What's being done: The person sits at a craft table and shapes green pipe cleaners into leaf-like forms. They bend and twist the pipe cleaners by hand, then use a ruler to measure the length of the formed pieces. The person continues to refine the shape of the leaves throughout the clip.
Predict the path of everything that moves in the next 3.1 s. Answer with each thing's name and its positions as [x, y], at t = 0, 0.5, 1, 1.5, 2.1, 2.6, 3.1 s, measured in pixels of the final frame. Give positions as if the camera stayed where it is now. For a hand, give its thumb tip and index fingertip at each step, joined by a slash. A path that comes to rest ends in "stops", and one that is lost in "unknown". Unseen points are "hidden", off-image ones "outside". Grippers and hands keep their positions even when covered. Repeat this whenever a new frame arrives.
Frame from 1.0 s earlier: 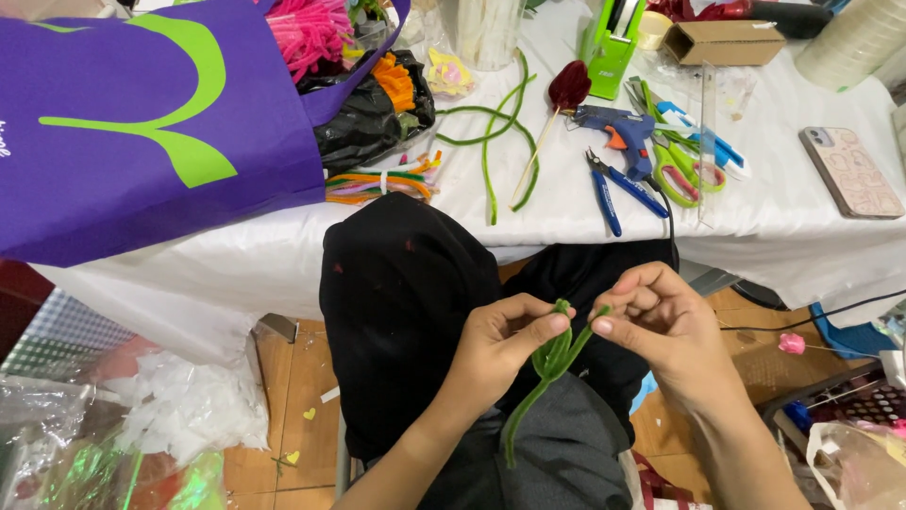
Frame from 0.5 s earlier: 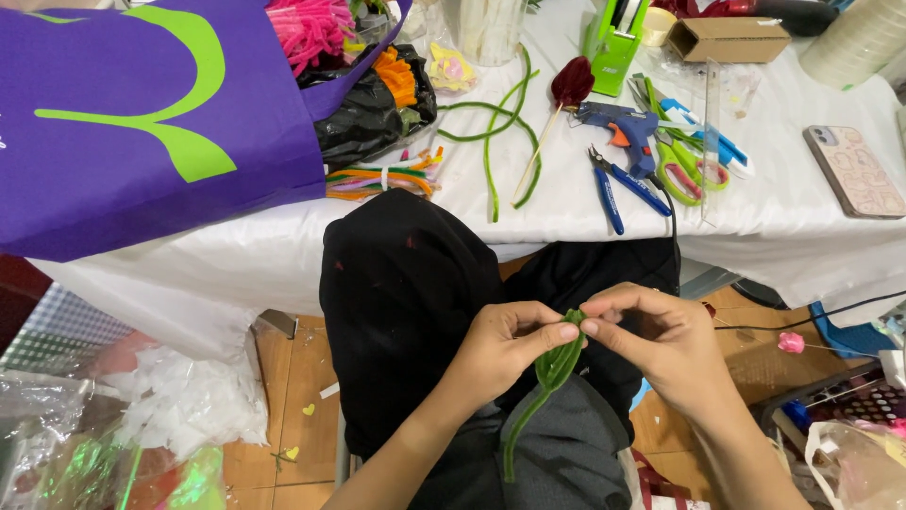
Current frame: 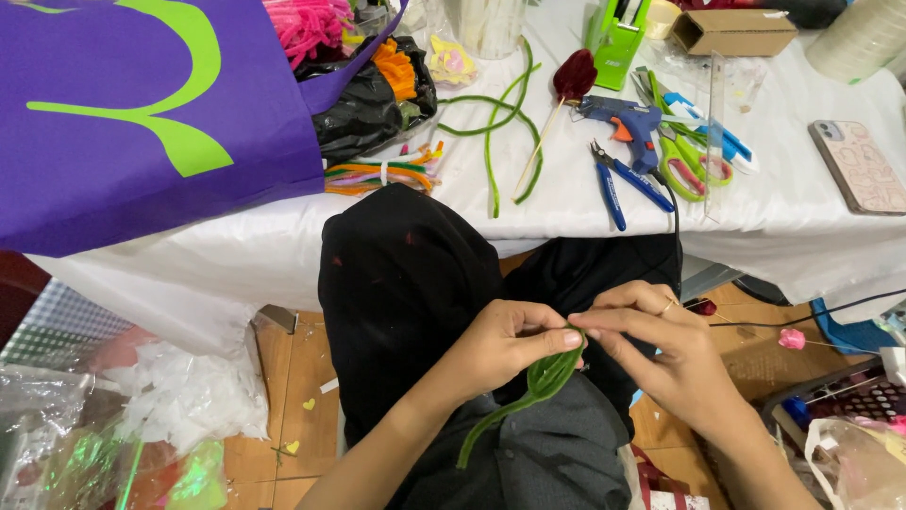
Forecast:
green pipe cleaner leaf: [551, 373] [547, 397] [563, 370] [594, 257] [548, 319] [549, 334] [546, 310]
left hand: [581, 337]/[585, 353] [582, 380]/[572, 378] [557, 372]/[539, 375] [620, 362]/[612, 339] [551, 302]/[565, 288] [557, 312]/[573, 308] [538, 290]/[557, 288]
right hand: [593, 334]/[574, 319] [598, 355]/[583, 345] [569, 374]/[576, 383] [615, 292]/[619, 314] [583, 336]/[579, 328] [633, 276]/[600, 272] [585, 316]/[588, 321]

